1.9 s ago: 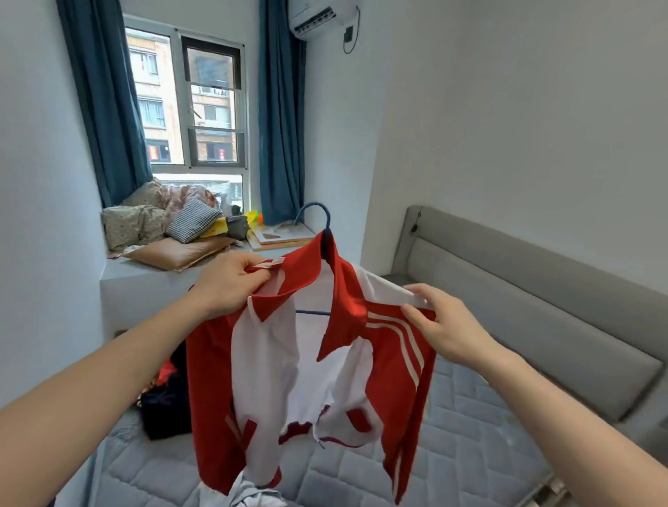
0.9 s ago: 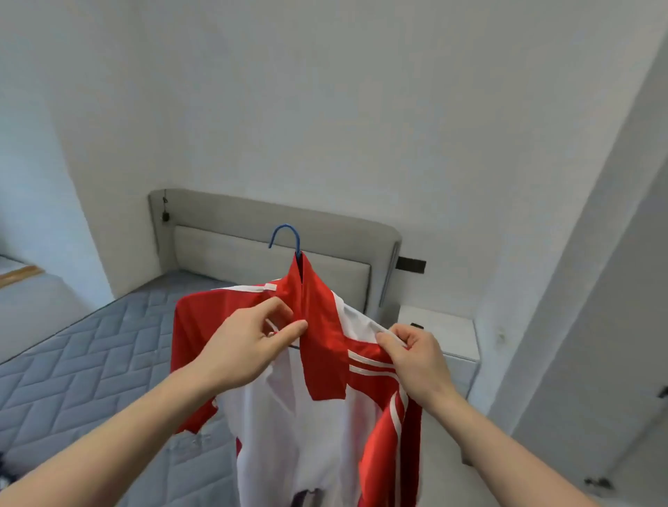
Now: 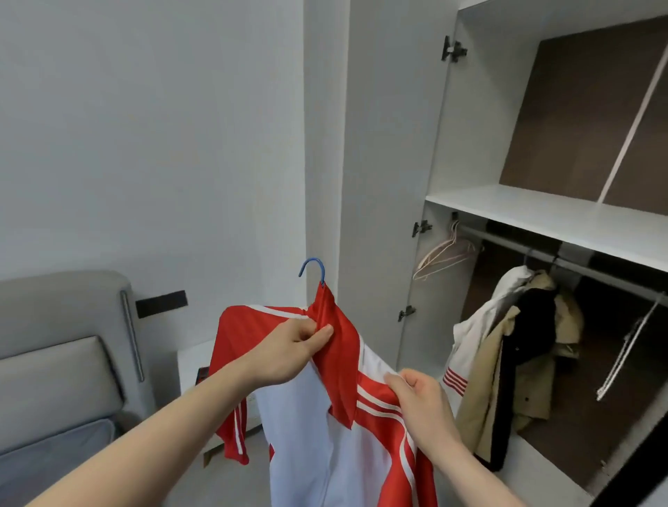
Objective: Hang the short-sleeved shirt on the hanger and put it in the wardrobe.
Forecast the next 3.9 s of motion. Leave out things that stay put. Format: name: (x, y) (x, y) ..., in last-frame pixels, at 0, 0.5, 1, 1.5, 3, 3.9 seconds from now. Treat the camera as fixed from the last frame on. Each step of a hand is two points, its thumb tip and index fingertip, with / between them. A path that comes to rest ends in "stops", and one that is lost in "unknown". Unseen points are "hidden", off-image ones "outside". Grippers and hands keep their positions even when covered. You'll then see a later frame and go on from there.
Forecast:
red and white jacket on a blue hanger: (329, 402) (391, 363) (479, 330) (520, 344) (524, 359) (531, 350)
left hand: (333, 325)/(304, 349) (376, 278)/(377, 284) (445, 231)/(446, 228) (495, 230)/(504, 212) (493, 230)/(515, 217) (495, 231)/(516, 216)
right hand: (386, 375)/(412, 400) (446, 352)/(444, 382) (512, 306)/(489, 318) (549, 324)/(539, 337) (541, 311)/(541, 320) (597, 357)/(622, 369)

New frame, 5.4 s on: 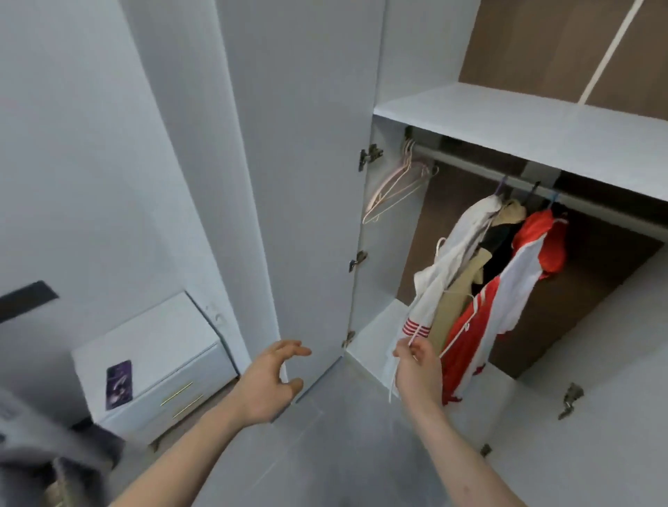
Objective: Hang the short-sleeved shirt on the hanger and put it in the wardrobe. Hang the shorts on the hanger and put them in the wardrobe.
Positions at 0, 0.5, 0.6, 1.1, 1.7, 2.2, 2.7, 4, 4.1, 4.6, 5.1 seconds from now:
white wire hanger: (433, 329) (214, 475) outside hidden hidden hidden hidden hidden hidden hidden hidden
left hand: (300, 382)/(314, 354) outside outside unknown
right hand: (401, 341)/(397, 349) (231, 467)/(226, 481) outside unknown

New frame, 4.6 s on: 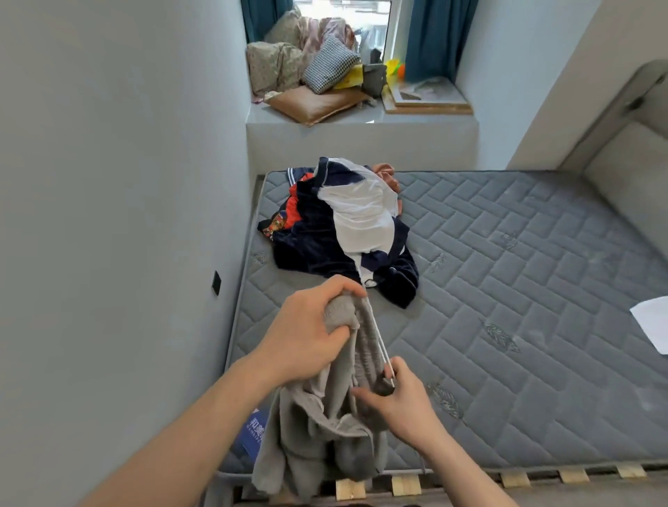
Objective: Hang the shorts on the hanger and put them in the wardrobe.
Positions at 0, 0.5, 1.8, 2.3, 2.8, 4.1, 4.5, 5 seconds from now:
white wire hanger: (380, 343) (438, 269) (407, 247) (452, 255) (416, 305) (361, 301) (363, 303) (383, 304)
grey shorts: (324, 402) (349, 362) (356, 350) (385, 354) (320, 331) (280, 319) (308, 306) (309, 293)
left hand: (342, 326)/(364, 297) (253, 338)/(272, 326) (312, 383)/(296, 364) (339, 379)/(340, 376) (303, 266)/(302, 275) (278, 250)/(292, 254) (330, 246)/(346, 235) (337, 241)/(339, 240)
right hand: (354, 391)/(388, 386) (432, 328)/(452, 336) (378, 295)/(394, 296) (432, 307)/(454, 309) (438, 328)/(459, 354) (423, 319)/(423, 344) (399, 318)/(413, 355) (430, 313)/(414, 339)

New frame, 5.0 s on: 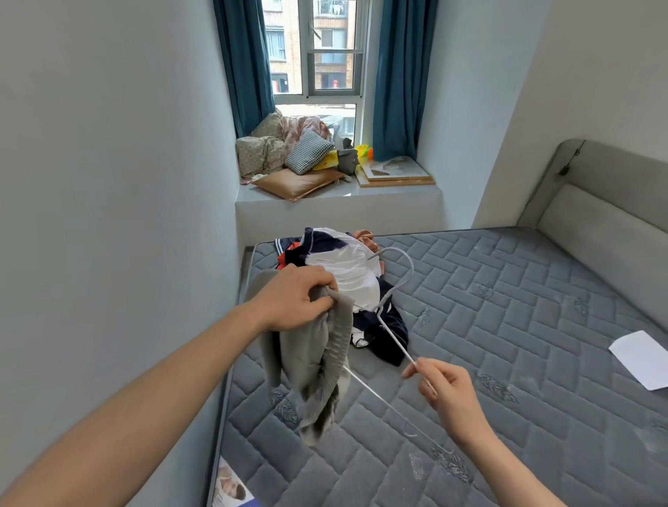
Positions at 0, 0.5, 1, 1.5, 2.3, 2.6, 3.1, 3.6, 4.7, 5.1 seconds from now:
white wire hanger: (376, 350) (416, 283) (396, 266) (393, 269) (354, 270) (373, 271) (391, 258) (411, 258) outside outside
grey shorts: (308, 350) (310, 328) (307, 320) (291, 317) (327, 339) (357, 331) (354, 329) (377, 328) outside outside
left hand: (331, 298)/(333, 297) (351, 241)/(356, 238) (327, 226)/(334, 225) (325, 233)/(329, 234) (299, 253)/(305, 256) (324, 270)/(316, 274) (348, 261)/(346, 265) (367, 263)/(364, 270) outside outside
right hand: (417, 354)/(407, 381) (370, 370)/(380, 367) (382, 381)/(397, 390) (368, 359)/(380, 353) (486, 325)/(483, 324) (478, 267)/(487, 264) (433, 320)/(434, 316) (472, 295)/(470, 287) outside unknown

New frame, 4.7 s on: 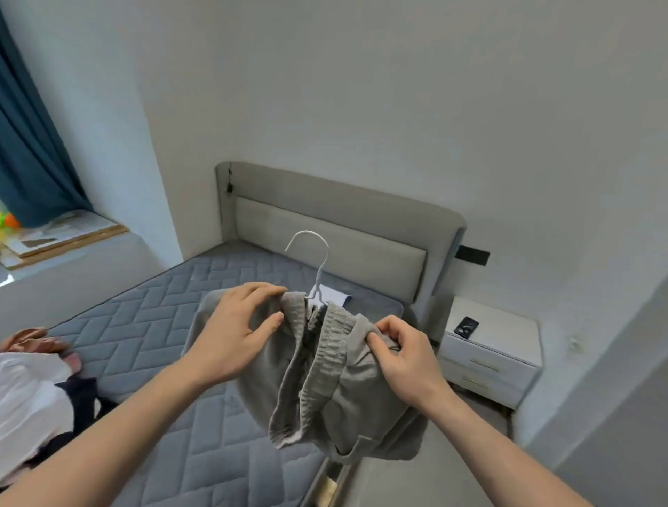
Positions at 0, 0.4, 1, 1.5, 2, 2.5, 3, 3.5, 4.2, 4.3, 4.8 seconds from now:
white wire hanger: (317, 293) (503, 294) outside outside outside outside outside outside outside outside outside
grey shorts: (318, 376) (438, 386) (612, 421) outside outside outside outside outside outside outside outside
left hand: (278, 316)/(283, 292) (443, 302)/(455, 294) (605, 271)/(616, 264) outside outside outside outside outside outside outside outside
right hand: (368, 333)/(376, 345) (527, 346)/(533, 356) outside outside outside outside outside outside outside outside outside

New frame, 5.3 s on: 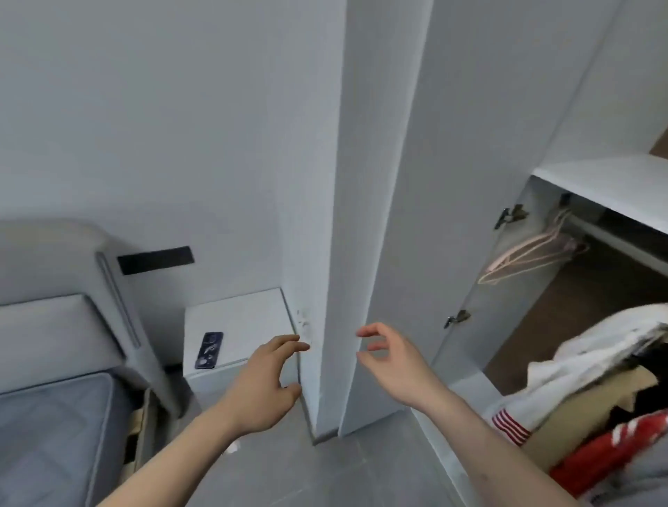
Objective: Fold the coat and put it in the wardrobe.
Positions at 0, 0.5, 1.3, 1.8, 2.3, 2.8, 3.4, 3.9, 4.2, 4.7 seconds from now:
left hand: (291, 385)/(305, 347) outside unknown
right hand: (354, 349)/(353, 336) outside/(20, 505) unknown

